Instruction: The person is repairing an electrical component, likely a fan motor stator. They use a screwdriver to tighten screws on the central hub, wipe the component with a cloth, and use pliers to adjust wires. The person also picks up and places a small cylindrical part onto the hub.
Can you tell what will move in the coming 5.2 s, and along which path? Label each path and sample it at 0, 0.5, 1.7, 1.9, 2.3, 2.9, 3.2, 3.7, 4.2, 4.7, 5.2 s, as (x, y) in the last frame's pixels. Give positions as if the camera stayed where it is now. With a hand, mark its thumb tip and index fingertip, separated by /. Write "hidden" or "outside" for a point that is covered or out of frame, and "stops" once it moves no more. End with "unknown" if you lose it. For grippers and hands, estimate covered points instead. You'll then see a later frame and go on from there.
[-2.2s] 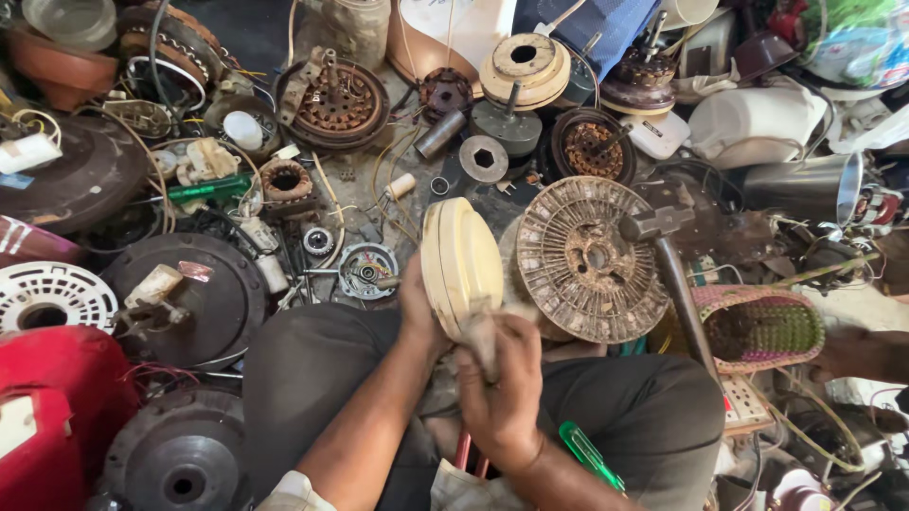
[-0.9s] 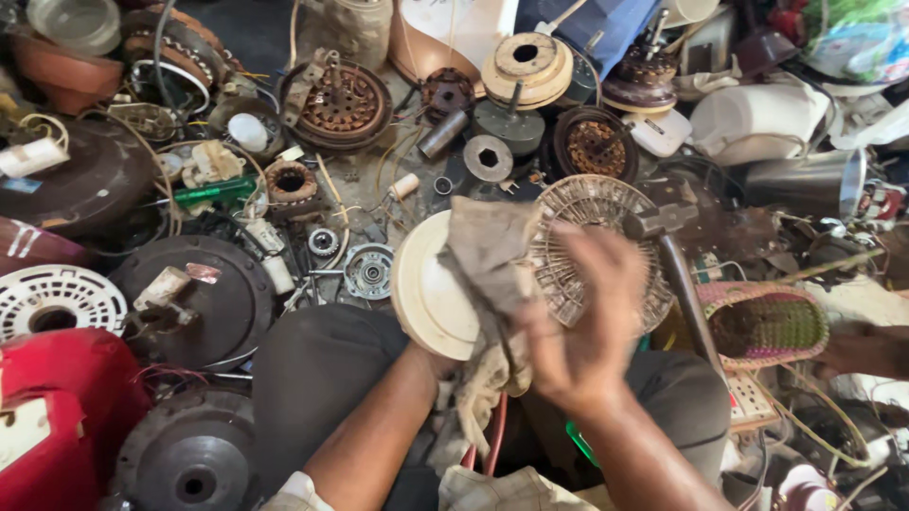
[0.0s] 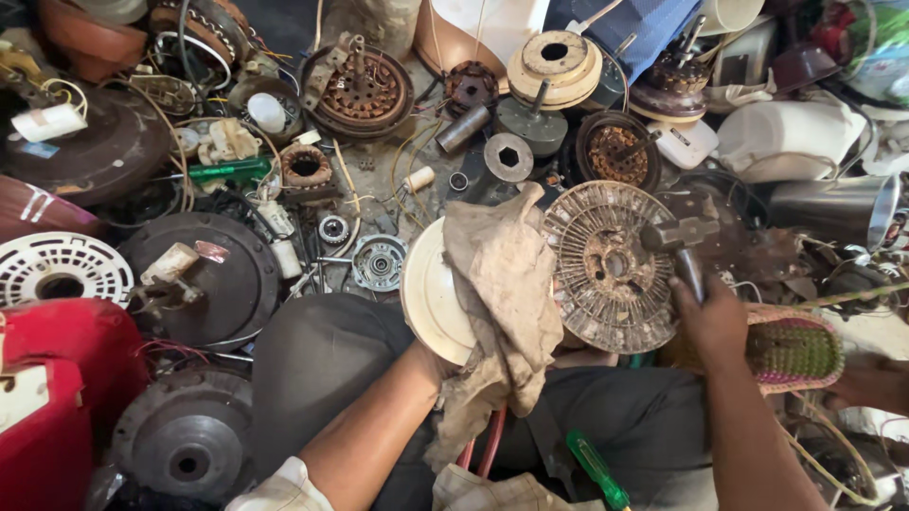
cream fan motor housing: (440, 291) (450, 292) (631, 269) (690, 256) (707, 258) (696, 269) (687, 266) (696, 260) stops
dirty beige cloth: (500, 298) (510, 301) (707, 273) stops
steel-handled hammer: (690, 270) (739, 299) (598, 425) (609, 413) (632, 418) (616, 420) stops
green-handled screwdriver with yellow shaft: (605, 480) (605, 480) (605, 480) (605, 480) (605, 480) (683, 498) (778, 433) outside outside outside outside
left hand: (490, 287)/(518, 274) (497, 274)/(526, 263) (635, 229)/(613, 195) (724, 244)/(685, 196) (715, 262)/(710, 236) (686, 268)/(701, 255) (700, 271)/(668, 250) (718, 263)/(686, 204) (718, 258)/(687, 196) stops
right hand: (672, 279)/(695, 277) (738, 338)/(710, 318) (604, 446)/(595, 397) (613, 436)/(603, 388) (625, 428)/(627, 389) (616, 485)/(604, 453) (811, 467)/(860, 430) outside outside outside outside

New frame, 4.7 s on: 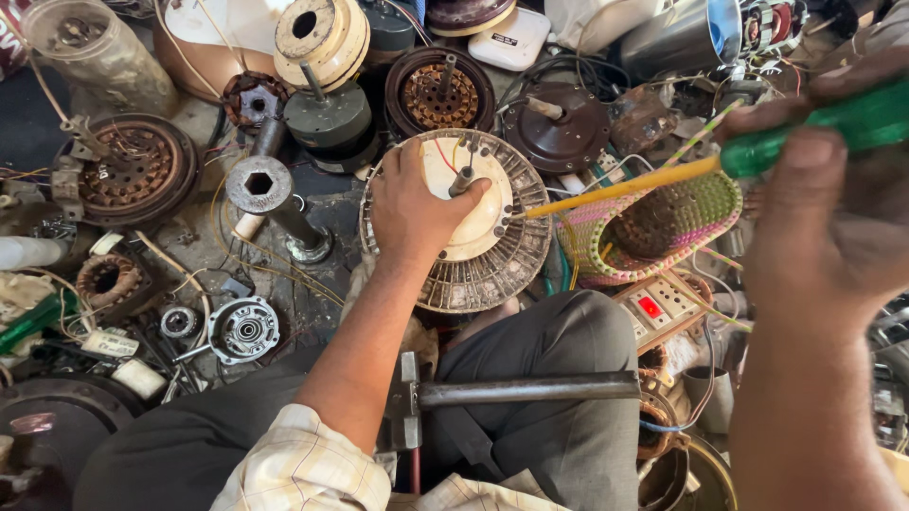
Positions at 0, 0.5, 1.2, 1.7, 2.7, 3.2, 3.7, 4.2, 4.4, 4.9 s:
green-handled screwdriver with yellow shaft: (717, 163) (674, 142) (667, 119) (696, 140) (692, 69) (681, 80) (651, 117) (661, 145) (663, 123) (649, 58)
left hand: (487, 192)/(415, 139) (487, 189)/(415, 137) (481, 180)/(414, 131) (480, 180)/(418, 130) (463, 180)/(445, 165) (470, 178)/(447, 163) stops
right hand: (804, 152)/(817, 117) (820, 99)/(803, 65) (803, 5)/(732, 75) (840, 76)/(763, 111) outside outside outside/(749, 0) outside/(785, 63) (905, 65)/(788, 27) outside

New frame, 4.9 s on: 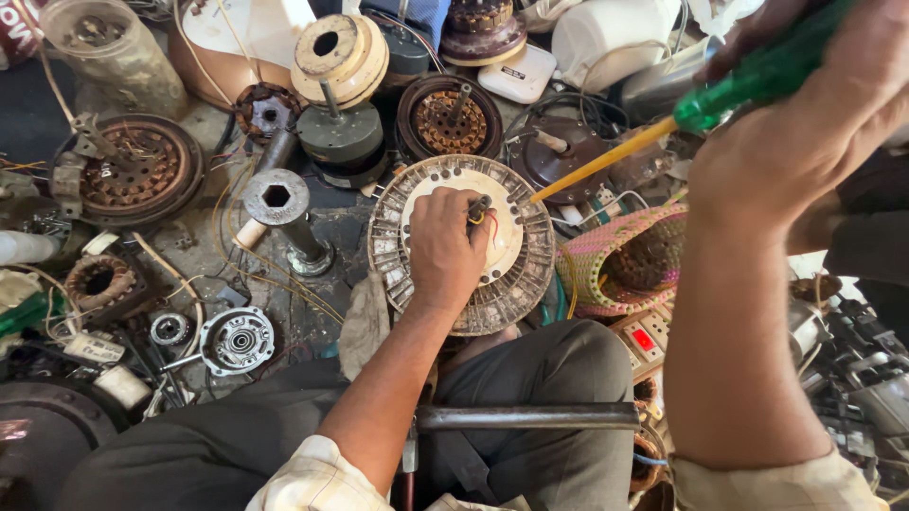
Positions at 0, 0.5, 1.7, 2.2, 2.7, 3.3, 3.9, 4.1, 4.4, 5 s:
green-handled screwdriver with yellow shaft: (676, 122) (664, 92) (657, 81) (868, 160) (730, 131) (702, 129) (713, 103) (693, 102) (708, 101) (719, 97)
left hand: (492, 216)/(477, 197) (490, 214)/(474, 192) (485, 213)/(438, 164) (482, 224)/(475, 194) (485, 219)/(463, 206) (484, 218)/(462, 206) (487, 210)/(448, 161) (487, 211)/(444, 164) (483, 211)/(438, 150) (486, 216)/(482, 195)
right hand: (908, 62)/(811, 49) (778, 46)/(760, 45) outside/(776, 34) outside outside/(852, 73) outside/(830, 60) (830, 52)/(776, 73) outside/(774, 26) (832, 18)/(787, 32) outside/(896, 9)

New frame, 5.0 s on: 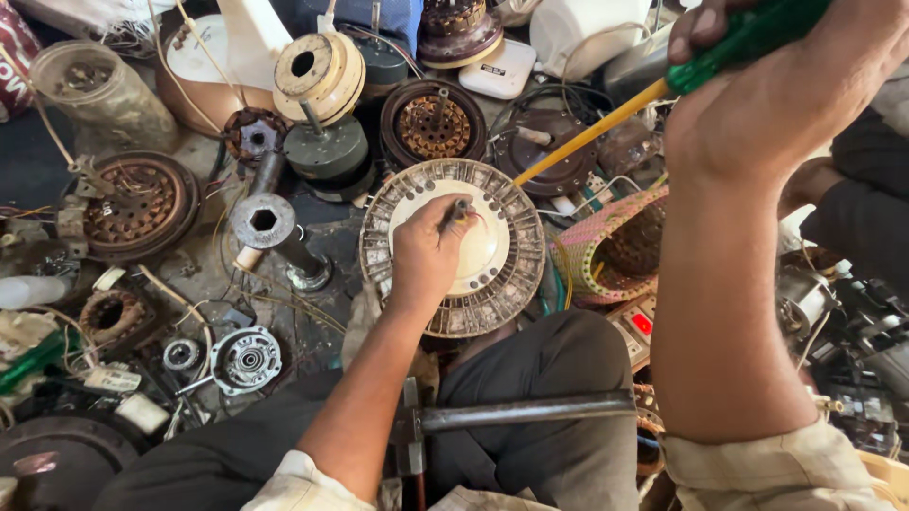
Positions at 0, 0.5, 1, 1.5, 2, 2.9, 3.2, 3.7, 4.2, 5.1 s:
cream fan motor housing: (463, 238) (466, 229) (464, 226) (465, 227) (466, 228) (464, 222) stops
green-handled screwdriver with yellow shaft: (668, 87) (654, 67) (637, 61) (637, 74) (638, 75) (614, 79) (614, 78) (614, 88) (633, 86) (641, 87)
right hand: outside outside outside outside outside/(732, 4) outside/(714, 56) outside/(717, 54) (774, 8)/(690, 67) outside/(748, 72) (764, 7)/(753, 72)

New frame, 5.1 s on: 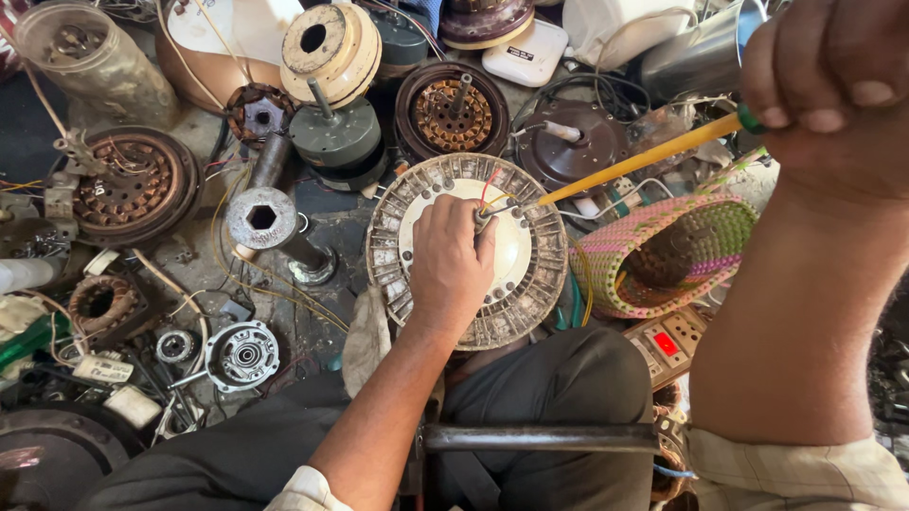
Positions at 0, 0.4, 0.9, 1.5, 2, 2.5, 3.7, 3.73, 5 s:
cream fan motor housing: (483, 241) (484, 241) (484, 240) (481, 238) (472, 243) (469, 252) (267, 413) (265, 411) (439, 311)
steel-handled hammer: (508, 439) (508, 439) (508, 439) (508, 439) (508, 439) (508, 439) (492, 486) (491, 497) outside
green-handled screwdriver with yellow shaft: (737, 121) (701, 113) (703, 60) (724, 87) (652, 75) (817, 155) (513, 452) (513, 452) hidden
left hand: (496, 224)/(476, 211) (498, 224)/(478, 210) (493, 224)/(479, 206) (497, 220)/(478, 204) (481, 230)/(485, 195) (498, 234)/(445, 185) (226, 424)/(269, 386) (227, 424)/(271, 385) (443, 289)/(400, 241)
right hand: outside/(882, 104) (902, 2)/(838, 90) outside/(811, 23) outside/(804, 18) outside outside outside/(408, 497) outside/(405, 507) outside

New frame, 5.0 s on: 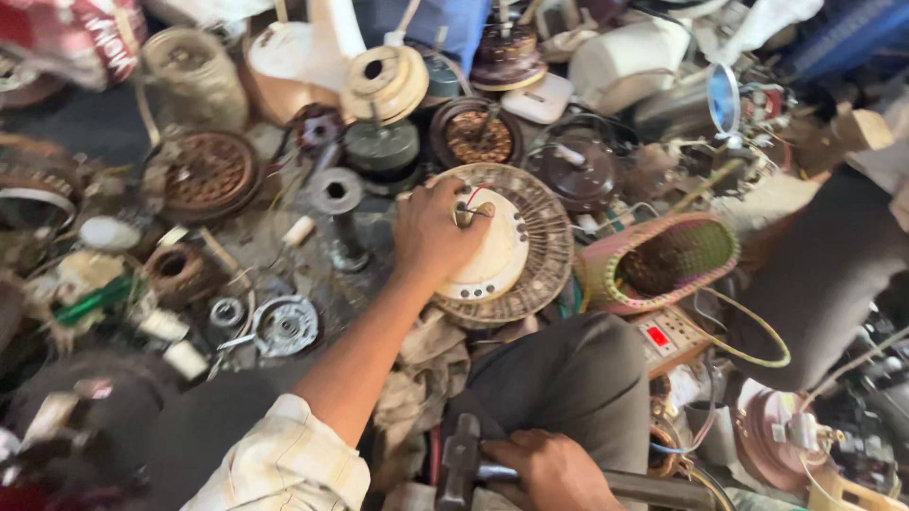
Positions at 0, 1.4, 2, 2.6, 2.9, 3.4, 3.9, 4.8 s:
cream fan motor housing: (479, 246) (506, 219) (500, 221) (500, 221) (500, 221) (500, 221) (498, 215) (493, 219)
steel-handled hammer: (533, 478) (528, 438) stops
green-handled screwdriver with yellow shaft: hidden hidden hidden hidden (603, 265) (659, 258) (780, 189) (705, 113)
left hand: (490, 213)/(459, 180) (520, 204)/(505, 191) (507, 303)/(502, 283) (508, 320)/(508, 280) (604, 293)/(595, 248) (608, 238)/(635, 252) (569, 243)/(572, 227) (568, 209)/(566, 199)
right hand: (509, 492)/(493, 451) (505, 335)/(505, 330) (520, 342)/(514, 329) (534, 307)/(532, 299) (643, 236)/(643, 221) (746, 264)/(732, 257) (893, 84)/(826, 114) (800, 12)/(750, 46)

